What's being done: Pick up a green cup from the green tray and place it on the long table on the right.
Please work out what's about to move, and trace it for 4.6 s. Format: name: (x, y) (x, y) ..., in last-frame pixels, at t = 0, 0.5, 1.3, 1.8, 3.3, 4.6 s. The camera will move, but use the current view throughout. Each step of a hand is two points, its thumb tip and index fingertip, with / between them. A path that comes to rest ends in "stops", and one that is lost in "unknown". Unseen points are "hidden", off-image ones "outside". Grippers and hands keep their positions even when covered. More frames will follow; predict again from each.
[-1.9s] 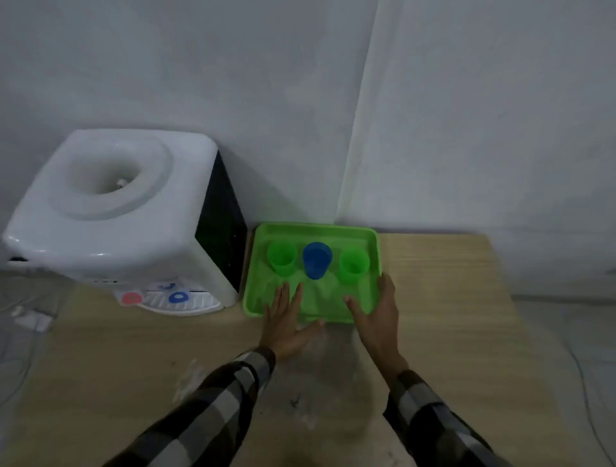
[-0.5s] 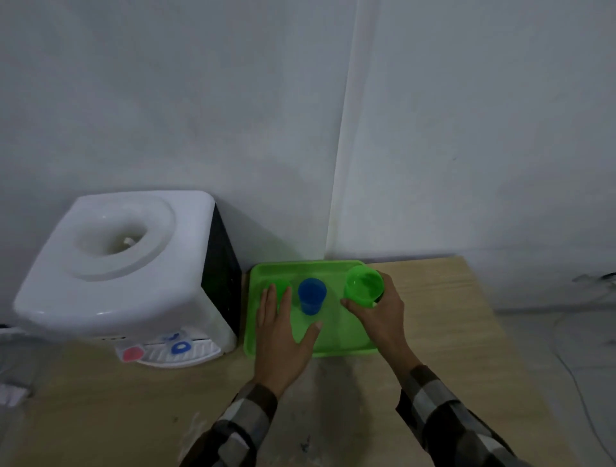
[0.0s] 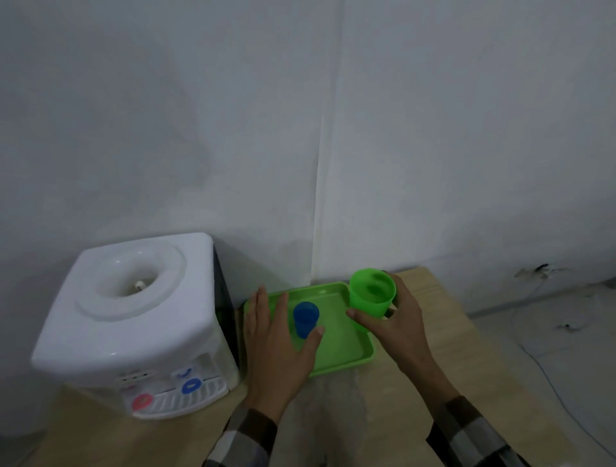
green plastic cup: (371, 296) (496, 352) outside hidden hidden outside
left hand: (320, 326)/(284, 290) (436, 352)/(395, 292) outside outside outside outside
right hand: (348, 313)/(371, 277) (460, 366)/(494, 320) outside unknown

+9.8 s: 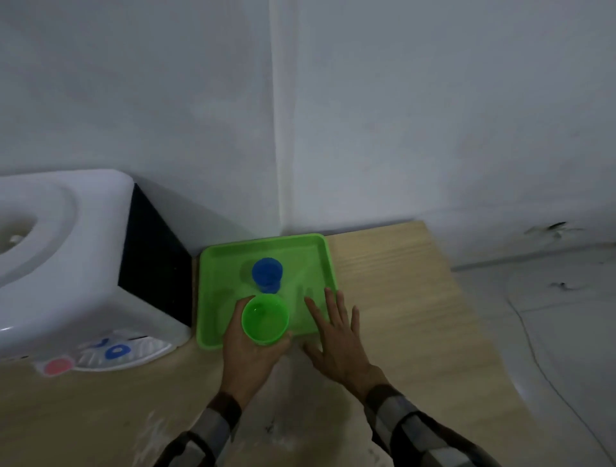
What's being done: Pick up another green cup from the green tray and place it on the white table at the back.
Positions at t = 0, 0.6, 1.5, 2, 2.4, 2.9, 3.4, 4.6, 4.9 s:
green plastic cup: (266, 320) (510, 435) outside outside outside outside outside outside outside
left hand: (295, 335)/(270, 306) outside/(529, 424) outside outside outside outside outside outside outside
right hand: (304, 342)/(310, 297) outside outside outside outside outside outside outside outside

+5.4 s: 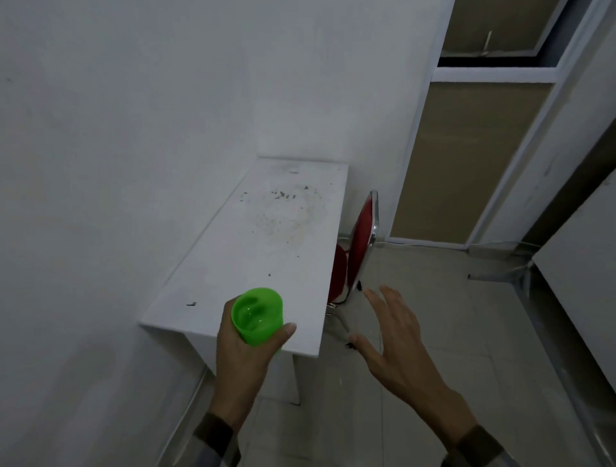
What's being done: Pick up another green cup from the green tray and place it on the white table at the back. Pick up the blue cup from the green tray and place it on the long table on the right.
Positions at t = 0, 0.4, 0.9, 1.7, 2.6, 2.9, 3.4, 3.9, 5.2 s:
green plastic cup: (257, 316) (281, 251) (285, 224) (290, 213) stops
left hand: (297, 330)/(262, 299) (307, 251)/(284, 234) (302, 219)/(282, 212) (305, 209)/(288, 206) (304, 210)/(283, 209) (298, 216)/(279, 211) (300, 242)/(281, 232) (297, 304)/(272, 280) unknown
right hand: (355, 333)/(369, 288) (350, 237)/(360, 216) (341, 214)/(348, 202) (347, 218)/(354, 203) (347, 218)/(353, 203) (349, 220)/(357, 204) (352, 245)/(366, 222) (362, 282)/(380, 250) unknown

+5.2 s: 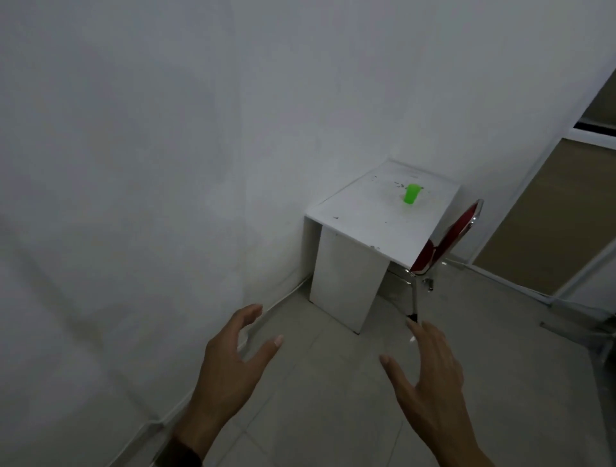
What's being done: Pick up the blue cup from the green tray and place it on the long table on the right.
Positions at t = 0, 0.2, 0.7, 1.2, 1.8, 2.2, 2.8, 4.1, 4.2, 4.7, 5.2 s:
left hand: (282, 340)/(265, 307) outside/(182, 416) unknown
right hand: (384, 357)/(408, 320) (335, 463)/(362, 394) outside unknown

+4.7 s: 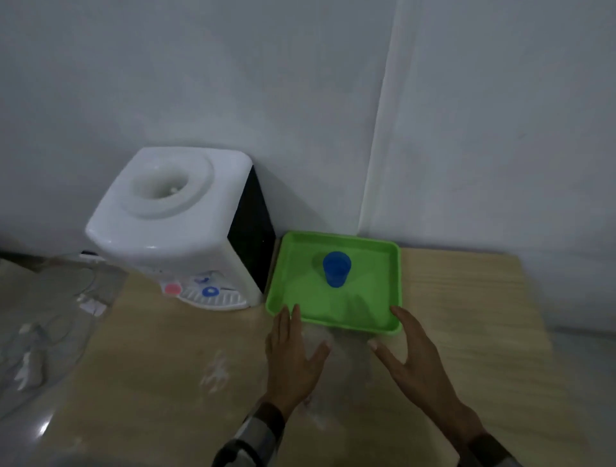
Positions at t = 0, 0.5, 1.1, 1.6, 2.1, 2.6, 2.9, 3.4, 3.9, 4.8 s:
blue plastic cup: (336, 269) (336, 269) (338, 268) (345, 265) (390, 277) (597, 450) outside hidden hidden hidden
left hand: (327, 342)/(293, 304) (306, 315)/(296, 294) (306, 321)/(299, 295) (309, 322)/(300, 297) (338, 305)/(328, 263) (449, 413)/(436, 323) outside outside unknown
right hand: (371, 345)/(392, 309) (331, 320)/(365, 293) (316, 273)/(343, 260) (324, 270)/(345, 259) (357, 281)/(388, 265) (515, 438)/(589, 420) outside unknown

